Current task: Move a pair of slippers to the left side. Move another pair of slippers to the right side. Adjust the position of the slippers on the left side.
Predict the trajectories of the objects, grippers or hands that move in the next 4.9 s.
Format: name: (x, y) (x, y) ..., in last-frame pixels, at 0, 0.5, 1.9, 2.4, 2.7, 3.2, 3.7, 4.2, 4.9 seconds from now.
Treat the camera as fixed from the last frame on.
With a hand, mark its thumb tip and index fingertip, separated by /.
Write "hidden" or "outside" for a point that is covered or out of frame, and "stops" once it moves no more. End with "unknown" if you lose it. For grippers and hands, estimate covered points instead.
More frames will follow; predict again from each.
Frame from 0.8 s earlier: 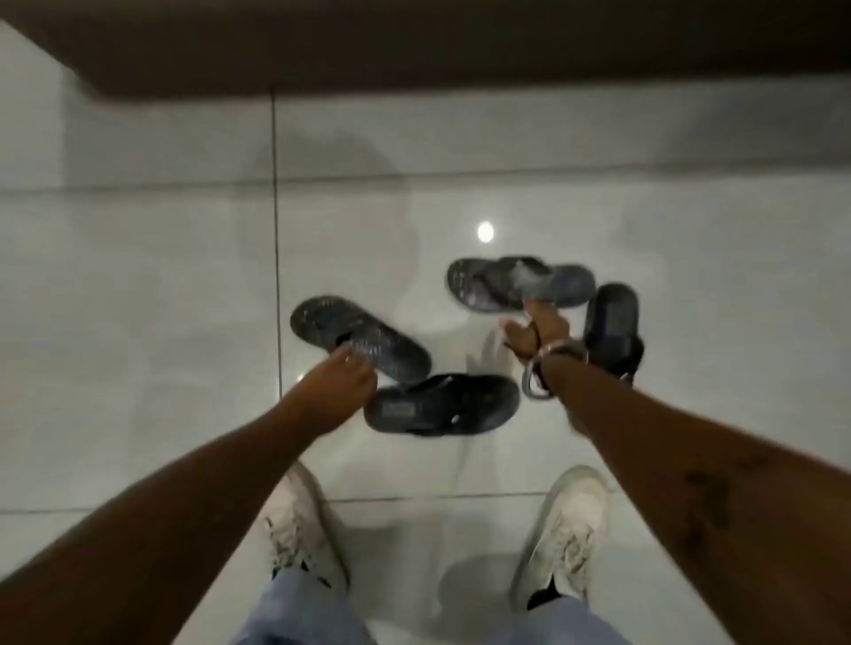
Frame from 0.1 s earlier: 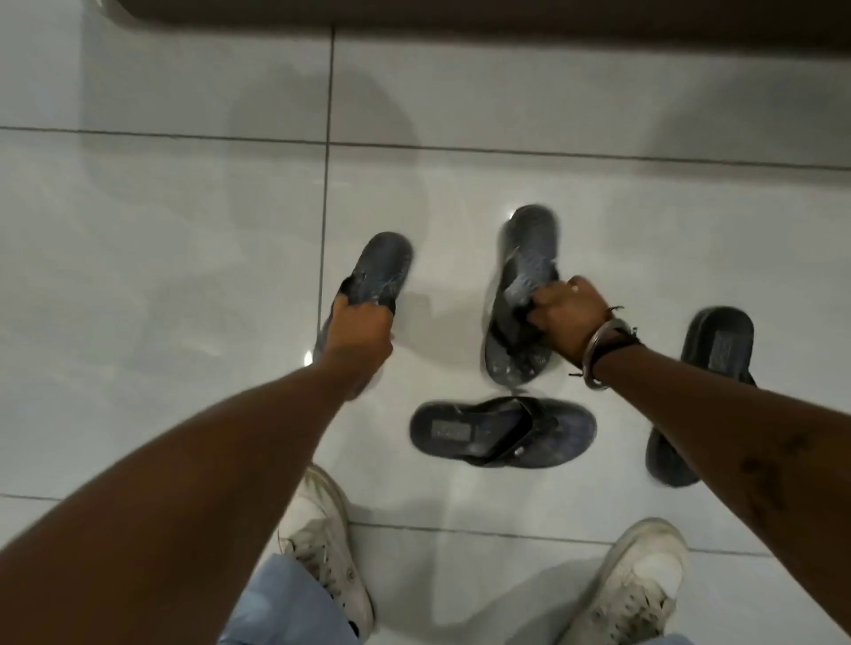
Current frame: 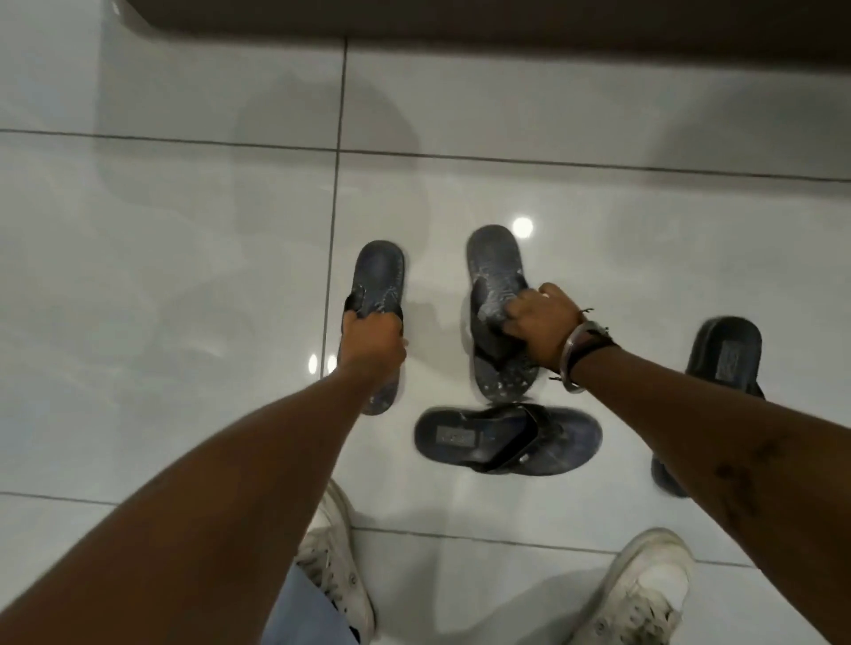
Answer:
dark patterned flip-flop: (374, 323) (386, 314) (359, 321) (359, 321) (373, 317) (351, 278) (305, 236) stops
dark patterned flip-flop: (500, 314) (464, 318) (415, 304) (415, 304) (442, 315) (410, 300) (371, 255) (374, 244) (373, 244)
black slipper with heel label: (508, 439) (508, 439) (704, 376) (701, 360) stops
black slipper with heel label: (714, 395) (714, 395) (795, 395) (780, 378) stops
left hand: (402, 335)/(394, 343) (424, 321)/(421, 331) (747, 420)/(743, 425) (517, 333)/(471, 333) (433, 311)/(408, 329) (382, 288)/(378, 292) (345, 232)/(324, 245) (351, 220)/(321, 229) (356, 213)/(323, 235)
right hand: (517, 329)/(503, 322) (501, 343)/(487, 324) (783, 420)/(762, 421) (636, 397)/(637, 339) (533, 375)/(535, 311) (511, 364)/(532, 304) (501, 366)/(532, 303) stops

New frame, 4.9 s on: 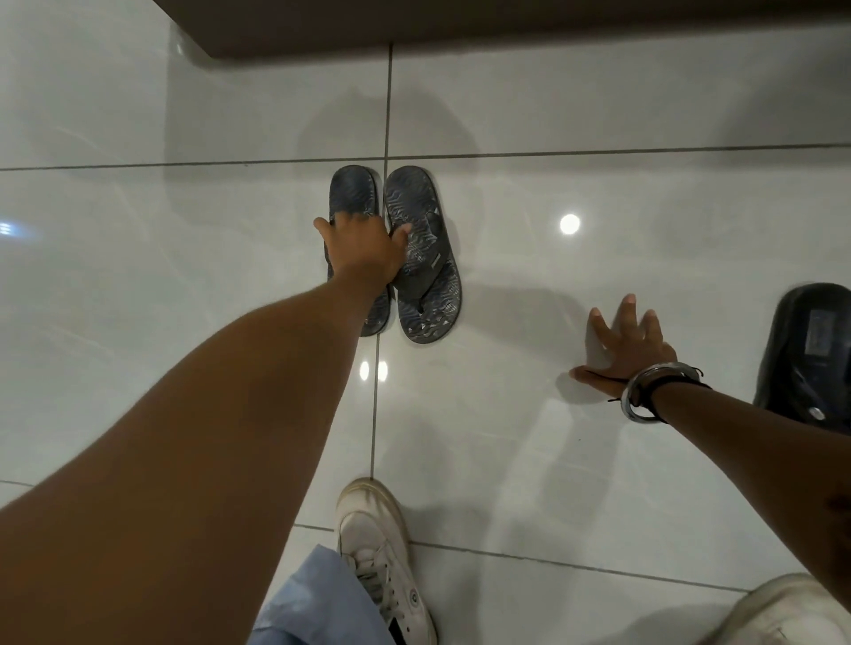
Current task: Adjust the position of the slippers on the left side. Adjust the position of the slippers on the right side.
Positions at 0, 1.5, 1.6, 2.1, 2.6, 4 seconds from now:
dark patterned flip-flop: (356, 247) (356, 245) (355, 246) (356, 246) (381, 236) hidden
black slipper with heel label: (808, 366) (808, 366) (808, 366) (808, 366) (808, 366) outside
left hand: (407, 224)/(375, 248) (389, 223)/(379, 246) (386, 227)/(377, 245) (391, 231)/(379, 247) (510, 239)/(462, 215) (737, 325)/(688, 269)
right hand: (568, 373)/(594, 311) (569, 375)/(594, 311) (571, 376)/(595, 312) (571, 374)/(597, 313) (725, 337)/(762, 307) outside

